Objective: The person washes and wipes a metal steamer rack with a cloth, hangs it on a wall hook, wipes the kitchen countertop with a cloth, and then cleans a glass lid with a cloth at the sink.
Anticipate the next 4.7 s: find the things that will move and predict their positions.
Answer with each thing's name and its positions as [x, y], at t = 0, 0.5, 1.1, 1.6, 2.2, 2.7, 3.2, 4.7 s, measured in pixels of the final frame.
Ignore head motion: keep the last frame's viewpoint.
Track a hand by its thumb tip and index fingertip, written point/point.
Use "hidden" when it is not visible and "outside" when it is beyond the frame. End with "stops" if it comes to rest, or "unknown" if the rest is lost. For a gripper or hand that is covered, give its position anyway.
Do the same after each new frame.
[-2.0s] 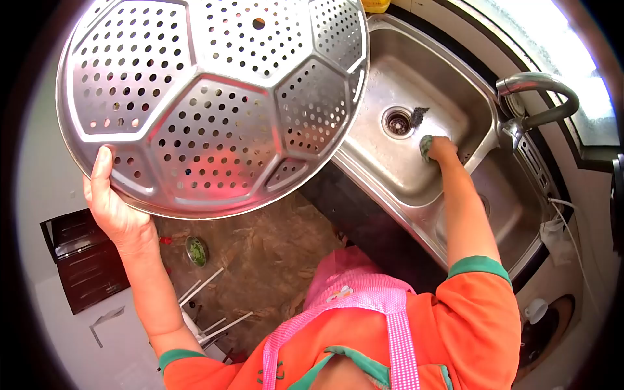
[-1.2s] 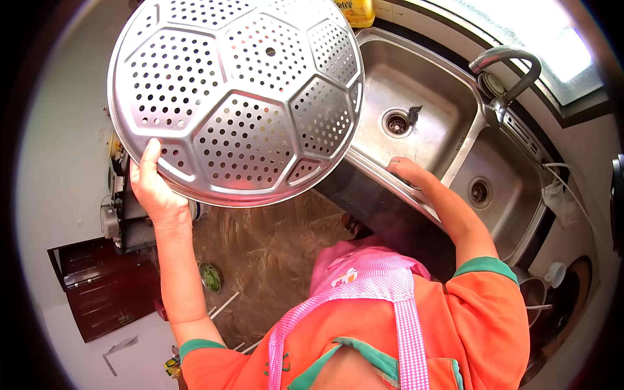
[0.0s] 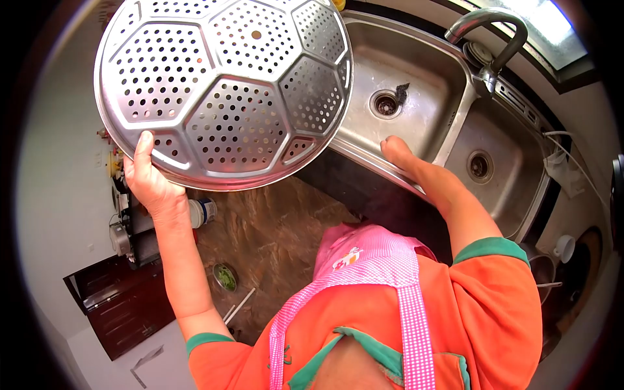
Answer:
round perforated metal steamer rack: [226, 74] [209, 97] [191, 134] [179, 183] [201, 170] [203, 174] [202, 177] [159, 176]
green striped cloth: hidden [416, 138] [426, 132] [424, 144] [443, 149] [379, 127] [192, 207] hidden
left hand: [145, 136]/[143, 118] [136, 164]/[129, 144] [134, 189]/[131, 171] [133, 215]/[130, 198] [140, 210]/[138, 191] [137, 204]/[149, 182] [144, 203]/[163, 183] [137, 252]/[139, 227]
right hand: [383, 142]/[388, 147] [409, 125]/[411, 130] [424, 126]/[430, 120] [436, 114]/[427, 127] [450, 138]/[439, 138] [396, 108]/[378, 100] [207, 237]/[184, 217] unknown

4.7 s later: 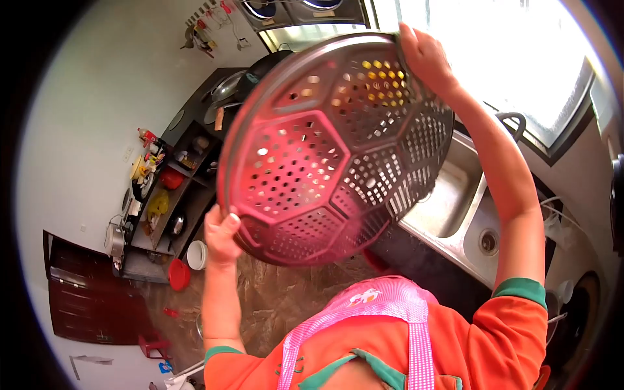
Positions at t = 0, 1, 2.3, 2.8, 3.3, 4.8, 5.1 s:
round perforated metal steamer rack: [336, 151] [284, 142] [273, 166] [291, 166] [309, 160] [236, 191] [240, 205]
green striped cloth: hidden [430, 125] [430, 139] [424, 186] [407, 226] [283, 222] [205, 195]
left hand: [230, 217]/[239, 198] [182, 249]/[167, 218] [180, 258]/[174, 229] [199, 244]/[199, 219] [236, 231]/[222, 201] [240, 282]/[235, 251] [235, 302]/[221, 264]
right hand: [400, 26]/[403, 42] [436, 87]/[434, 88] [415, 95]/[409, 110] [419, 127]/[409, 138] [426, 174]/[410, 179] [271, 259]/[250, 242] [217, 210]/[199, 202]

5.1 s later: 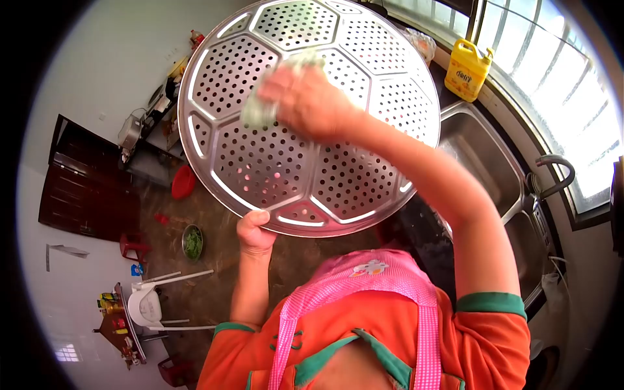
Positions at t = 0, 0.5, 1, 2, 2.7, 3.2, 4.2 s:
round perforated metal steamer rack: [310, 115] [257, 132] [261, 145] [190, 169] [179, 170] [181, 122] [186, 104]
green striped cloth: [278, 90] [430, 88] [387, 157] [198, 182] [172, 100] [182, 141] [179, 90]
left hand: [261, 217]/[258, 171] [247, 228]/[237, 194] [255, 234]/[239, 202] [217, 230]/[203, 214] [179, 231]/[167, 216] [160, 160]/[166, 151] [161, 142]/[165, 136]
right hand: [284, 110]/[267, 94] [445, 56]/[431, 52] [355, 134]/[348, 136] [180, 181]/[181, 179] [174, 110]/[172, 101] [188, 160]/[175, 156] [183, 96]/[179, 89]

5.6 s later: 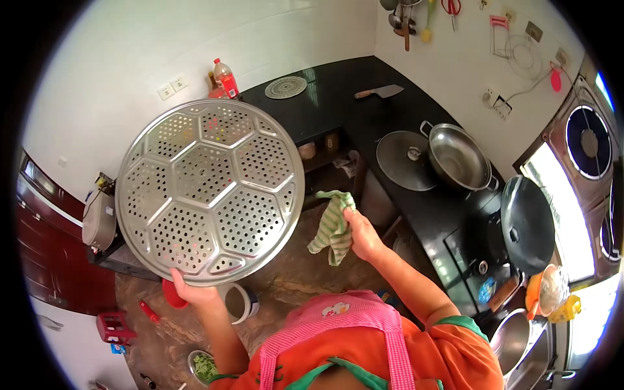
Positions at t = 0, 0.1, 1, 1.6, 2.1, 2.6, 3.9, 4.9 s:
round perforated metal steamer rack: [210, 192] [215, 173] [270, 62] [278, 66] [277, 69] [272, 73] [270, 77] [296, 53]
green striped cloth: [333, 226] [349, 211] [364, 107] [343, 116] [408, 101] [353, 67] [326, 99] [356, 130]
cleaver with wooden handle: [381, 93] [381, 93] [380, 90] [321, 112] stops
left hand: [171, 268]/[173, 248] [171, 247]/[174, 228] [225, 76]/[227, 77] [236, 73]/[237, 76] [234, 76]/[234, 79] [232, 79]/[232, 83] [236, 77]/[233, 82] [254, 56]/[262, 55]
right hand: [347, 210]/[333, 212] [364, 188]/[348, 188] [360, 98]/[363, 95] [346, 95]/[347, 103] [389, 97]/[396, 94] [339, 68]/[341, 63] [305, 96]/[306, 89] [344, 122]/[356, 110]

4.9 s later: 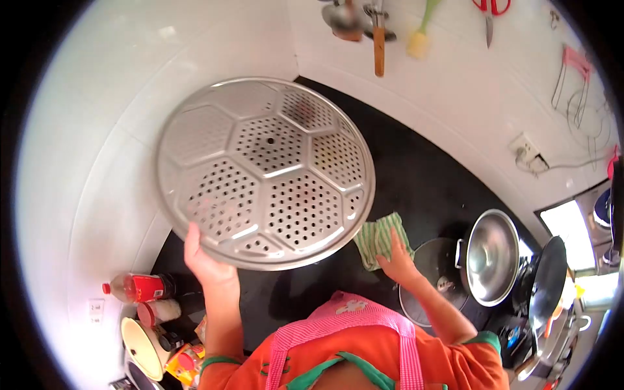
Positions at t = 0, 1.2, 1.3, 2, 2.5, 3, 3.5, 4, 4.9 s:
round perforated metal steamer rack: [266, 173] [450, 146] [464, 147] [485, 134] [455, 110] [436, 86] [434, 73] [436, 73] [420, 59]
left hand: [190, 224]/[202, 203] [269, 120]/[284, 109] [274, 128]/[289, 120] [278, 164]/[288, 157] [283, 168]/[291, 164] [294, 149]/[301, 149] [306, 47]/[317, 57] [316, 33]/[334, 41] [319, 30]/[332, 40]
right hand: [377, 258]/[387, 230] [529, 235]/[527, 229] [539, 228]/[534, 222] [554, 193]/[547, 191] [532, 146]/[526, 148] [513, 112]/[510, 121] [507, 101]/[507, 114] [507, 102]/[503, 104] [483, 79]/[480, 85]

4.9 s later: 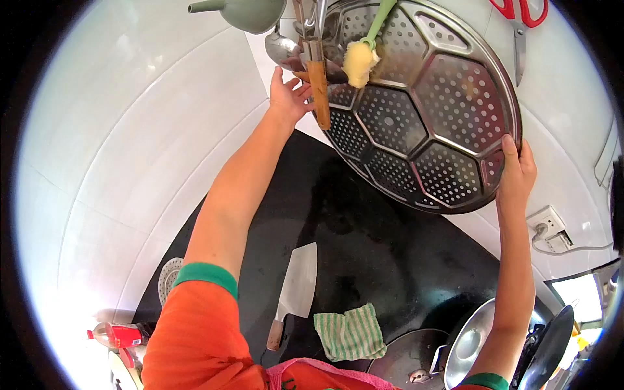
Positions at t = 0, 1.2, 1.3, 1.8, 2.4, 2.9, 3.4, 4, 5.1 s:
round perforated metal steamer rack: [414, 107] [379, 94] [373, 92] [356, 86] [343, 81] [352, 113] stops
green striped cloth: [350, 333] [350, 333] [350, 333] [350, 333] [350, 333] [350, 333] [354, 333] [312, 257] [287, 263]
cleaver with wooden handle: [295, 292] [295, 292] [295, 292] [295, 292] [295, 292] [295, 292] [305, 292] [231, 299] [192, 277]
left hand: [280, 69]/[301, 79] [290, 75]/[302, 88] [289, 73]/[301, 86] [282, 68]/[293, 77] [282, 69]/[292, 79] [273, 171]/[271, 159] [292, 347]/[276, 323] [220, 358]/[213, 337] [192, 328]/[188, 312]
right hand: [508, 135]/[502, 142] [462, 149]/[467, 157] [456, 144]/[461, 151] [435, 136]/[442, 140] [419, 134]/[423, 128] [395, 208]/[396, 198] [327, 355]/[329, 332] [290, 264]/[295, 246] [276, 281]/[271, 264]

